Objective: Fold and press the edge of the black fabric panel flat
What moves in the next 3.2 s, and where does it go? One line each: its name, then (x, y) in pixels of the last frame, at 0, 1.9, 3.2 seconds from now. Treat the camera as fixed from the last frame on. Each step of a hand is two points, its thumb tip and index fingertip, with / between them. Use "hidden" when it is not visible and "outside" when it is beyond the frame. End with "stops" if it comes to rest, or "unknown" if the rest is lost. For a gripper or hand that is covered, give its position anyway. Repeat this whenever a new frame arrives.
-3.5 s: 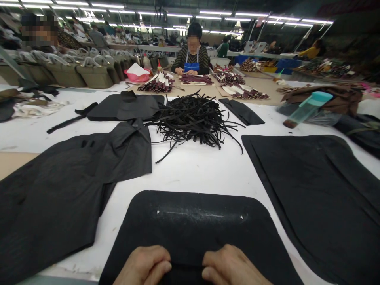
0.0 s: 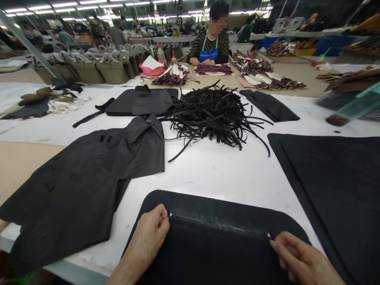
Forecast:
left hand: (163, 219)/(163, 226) (155, 241)/(173, 224) (149, 239)/(168, 221)

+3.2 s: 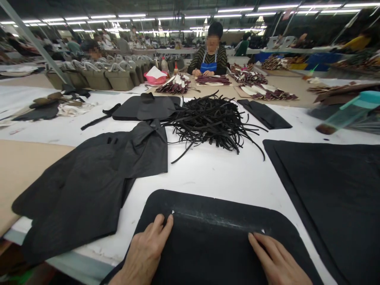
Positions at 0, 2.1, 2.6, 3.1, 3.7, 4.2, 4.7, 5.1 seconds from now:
left hand: (154, 233)/(171, 218) (173, 208)/(170, 214) (169, 204)/(169, 211) (169, 203)/(169, 210) (167, 216)/(181, 209) unknown
right hand: (271, 260)/(248, 237) (267, 226)/(269, 238) unknown

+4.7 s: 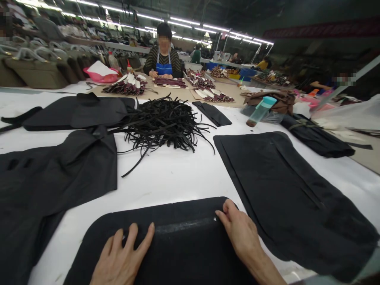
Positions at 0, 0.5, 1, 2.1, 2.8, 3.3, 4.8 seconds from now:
black fabric panel with slit: (169, 250) (169, 250) (169, 250) (169, 250) (167, 259) (167, 256) (166, 261)
left hand: (120, 254)/(153, 227) (123, 254)/(152, 226) (143, 245)/(163, 222) (108, 261)/(135, 231) (105, 256)/(125, 233) (163, 270)/(177, 252) (188, 238)/(194, 241)
right hand: (221, 212)/(225, 217) (190, 232)/(176, 221) (184, 236)/(170, 220) unknown

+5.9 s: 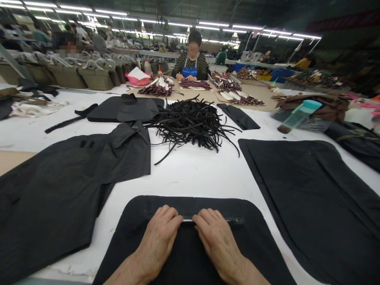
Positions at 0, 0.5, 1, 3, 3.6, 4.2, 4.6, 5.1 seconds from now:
left hand: (175, 221)/(184, 226) (177, 223)/(184, 229) (182, 230)/(188, 228) (133, 238)/(153, 225) (159, 238)/(180, 222) (184, 241)/(194, 225) (147, 235)/(163, 228) (138, 228)/(154, 219)
right hand: (199, 224)/(194, 228) (197, 225)/(195, 229) (199, 234)/(192, 229) (250, 240)/(233, 221) (233, 235)/(218, 221) (239, 241)/(221, 226) (208, 232)/(201, 235) (176, 220)/(170, 222)

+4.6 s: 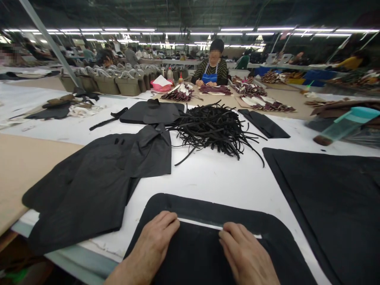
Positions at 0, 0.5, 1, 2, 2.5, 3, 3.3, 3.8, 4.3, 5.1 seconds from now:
left hand: (169, 230)/(184, 228) (161, 222)/(175, 216) (175, 216)/(177, 220) (176, 211)/(180, 215) (177, 207)/(179, 214) (177, 205)/(179, 212) (176, 204)/(178, 210) (181, 219)/(203, 215) (173, 216)/(188, 213) (197, 227)/(210, 220)
right hand: (229, 240)/(222, 242) (195, 222)/(189, 223) (194, 219)/(191, 223) (199, 220)/(197, 221) (216, 217)/(215, 224) (217, 214)/(214, 220) (218, 213)/(215, 218) (219, 209)/(216, 215) (221, 212)/(217, 217) (219, 213)/(216, 217)

